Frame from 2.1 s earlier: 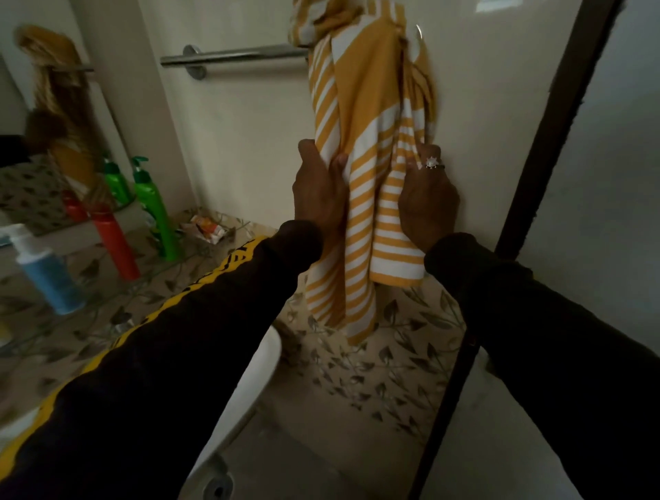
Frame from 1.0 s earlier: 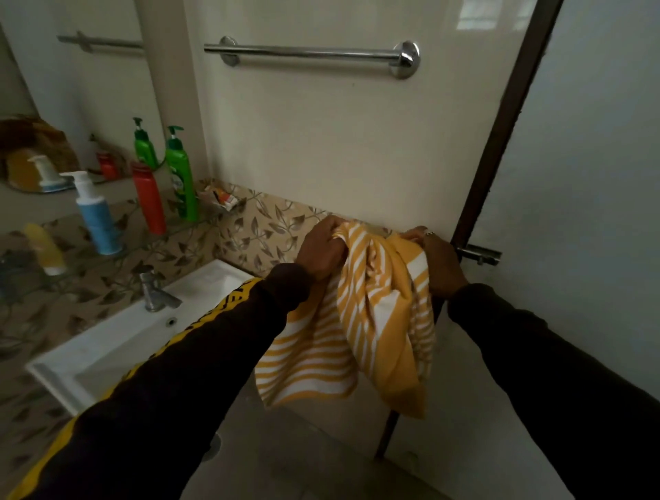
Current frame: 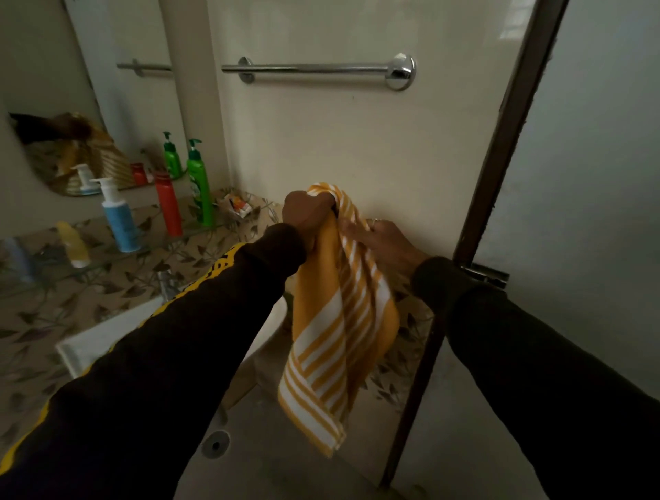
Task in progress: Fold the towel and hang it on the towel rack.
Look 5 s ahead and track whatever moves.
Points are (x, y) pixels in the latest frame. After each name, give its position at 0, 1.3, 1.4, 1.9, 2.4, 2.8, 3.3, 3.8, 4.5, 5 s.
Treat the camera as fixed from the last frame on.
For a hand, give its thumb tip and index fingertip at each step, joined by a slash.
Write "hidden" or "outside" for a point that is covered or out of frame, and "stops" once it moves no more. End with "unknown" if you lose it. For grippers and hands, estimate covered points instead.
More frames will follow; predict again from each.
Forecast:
orange and white striped towel: (336, 314) (334, 284) (332, 284) (327, 304) (314, 324) (313, 289) (316, 304) (313, 286) (306, 301) (289, 318)
left hand: (329, 202)/(328, 209) (303, 209)/(280, 221) (304, 210)/(288, 212) (322, 194)/(319, 195) (303, 185)/(306, 182) (301, 164)/(296, 171) (298, 155)/(296, 164) (256, 173)/(233, 187) (230, 175)/(205, 191) (225, 178)/(209, 188)
right hand: (338, 222)/(342, 240) (407, 179)/(401, 179) (412, 180)/(406, 182) (369, 205)/(373, 205) (309, 261)/(329, 232) (338, 231)/(346, 236) (323, 256)/(336, 241) (392, 209)/(390, 200) (383, 181)/(394, 188) (359, 268)/(367, 236)

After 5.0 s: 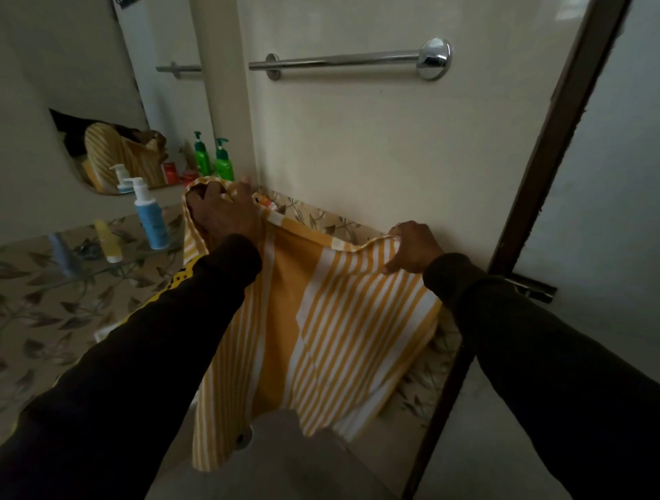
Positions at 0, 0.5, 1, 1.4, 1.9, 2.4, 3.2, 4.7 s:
orange and white striped towel: (304, 325) (303, 310) (314, 327) (326, 354) (338, 342) (325, 325) (319, 342) (336, 359)
left hand: (241, 179)/(226, 189) (226, 175)/(212, 192) (284, 225)/(287, 224) (337, 209)/(340, 217) (333, 220)/(331, 210) (312, 186)/(312, 205) (286, 186)/(292, 195) (336, 214)/(332, 208)
right hand: (381, 275)/(391, 240) (413, 223)/(426, 224) (348, 208)/(349, 215) (343, 185)/(343, 202) (366, 180)/(353, 196) (353, 196)/(354, 206) (348, 193)/(356, 193) (339, 203)/(348, 196)

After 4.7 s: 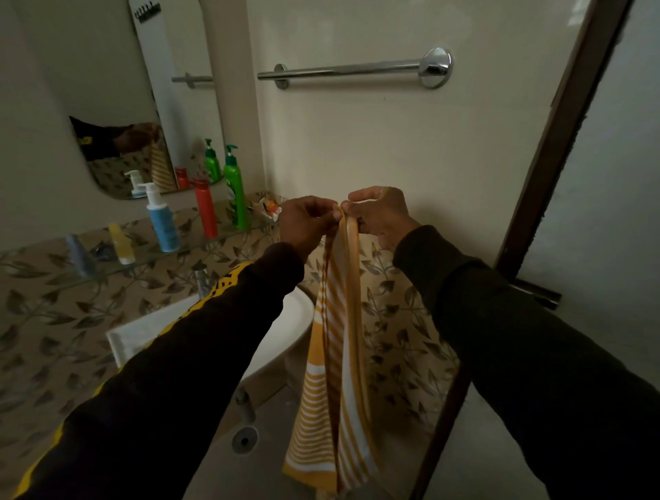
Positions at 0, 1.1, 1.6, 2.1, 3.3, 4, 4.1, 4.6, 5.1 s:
orange and white striped towel: (336, 361) (326, 331) (322, 335) (330, 343) (321, 333) (333, 347) (338, 352) (323, 356) (297, 318)
left hand: (338, 218)/(335, 212) (320, 176)/(317, 176) (326, 178)/(322, 176) (330, 195)/(329, 193) (323, 172)/(319, 169) (309, 218)/(303, 219) (340, 235)/(328, 237) (329, 255)/(319, 242) (280, 186)/(265, 185)
right hand: (341, 208)/(349, 200) (337, 244)/(341, 232) (350, 228)/(353, 224) (344, 197)/(337, 195) (335, 291)/(339, 301) (331, 244)/(328, 254) (329, 247)/(323, 251) (329, 266)/(341, 286) (331, 324)/(344, 325)

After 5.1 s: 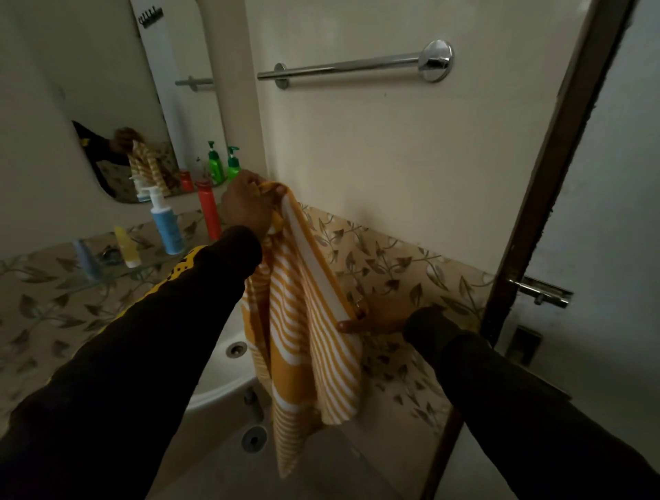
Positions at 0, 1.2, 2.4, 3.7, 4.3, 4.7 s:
orange and white striped towel: (299, 320) (289, 311) (295, 364) (304, 356) (328, 368) (327, 367)
left hand: (279, 187)/(264, 186) (292, 154)/(274, 158) (269, 245)/(260, 248) (323, 261)/(305, 272) (328, 251)/(325, 244) (326, 245)/(324, 245)
right hand: (333, 326)/(347, 326) (327, 348)/(334, 319) (361, 286)/(357, 285) (347, 269)/(352, 261) (333, 252)/(341, 244) (344, 251)/(349, 245)

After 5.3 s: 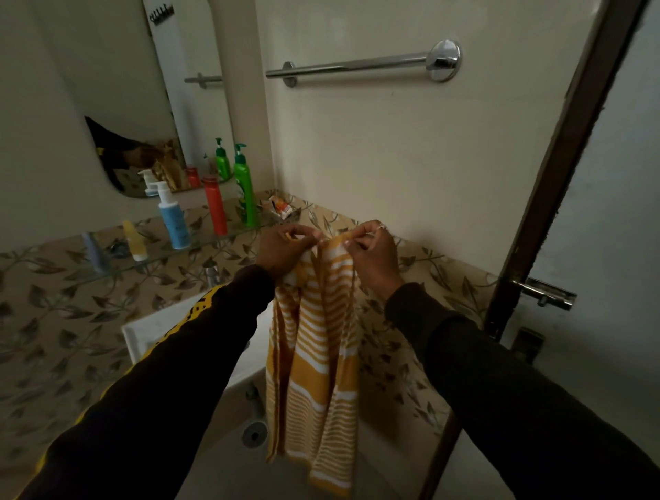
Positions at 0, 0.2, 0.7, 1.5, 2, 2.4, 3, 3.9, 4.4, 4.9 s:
orange and white striped towel: (315, 356) (327, 361) (321, 367) (345, 352) (329, 335) (314, 335) (316, 341) (328, 371) (319, 328) (329, 353)
left hand: (320, 235)/(316, 238) (283, 226)/(280, 241) (303, 273)/(297, 272) (334, 230)/(337, 236) (313, 198)/(319, 209) (260, 174)/(271, 186) (218, 192)/(223, 206) (330, 264)/(321, 265) (291, 226)/(282, 229) (316, 256)/(305, 239)
right hand: (347, 241)/(354, 237) (379, 236)/(381, 231) (362, 235)/(360, 231) (336, 230)/(346, 225) (347, 269)/(349, 265) (349, 285)/(349, 282) (367, 273)/(363, 282) (345, 274)/(345, 269) (377, 278)/(372, 274) (371, 252)/(364, 256)

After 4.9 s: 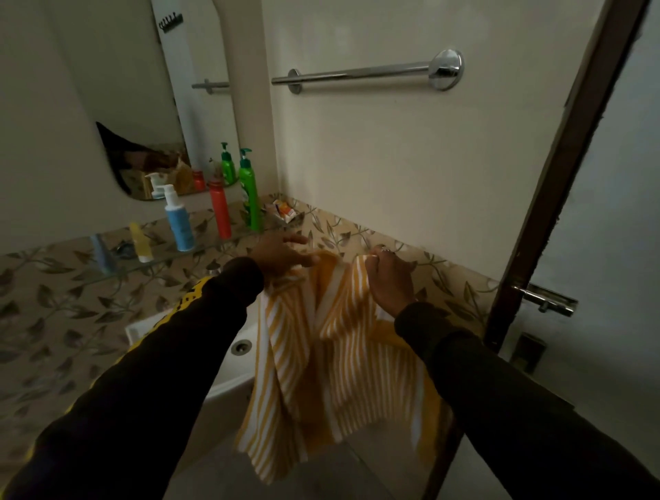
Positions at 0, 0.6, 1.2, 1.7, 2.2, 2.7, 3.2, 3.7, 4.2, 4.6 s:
orange and white striped towel: (330, 356) (339, 378) (295, 334) (309, 370) (322, 374) (312, 333) (327, 366) (336, 379) (345, 378) (347, 383)
left hand: (319, 260)/(308, 243) (340, 269)/(334, 267) (298, 240)/(290, 251) (325, 253)/(315, 254) (319, 249)/(315, 250) (284, 231)/(272, 244) (252, 253)/(253, 254) (291, 261)/(298, 259) (331, 267)/(336, 267) (335, 266)/(338, 266)
right hand: (373, 256)/(366, 260) (355, 271)/(356, 269) (385, 273)/(378, 267) (309, 282)/(325, 270) (340, 289)/(344, 292) (385, 252)/(381, 257) (397, 242)/(395, 250) (371, 250)/(368, 262) (341, 259)/(338, 279) (342, 260)/(338, 278)

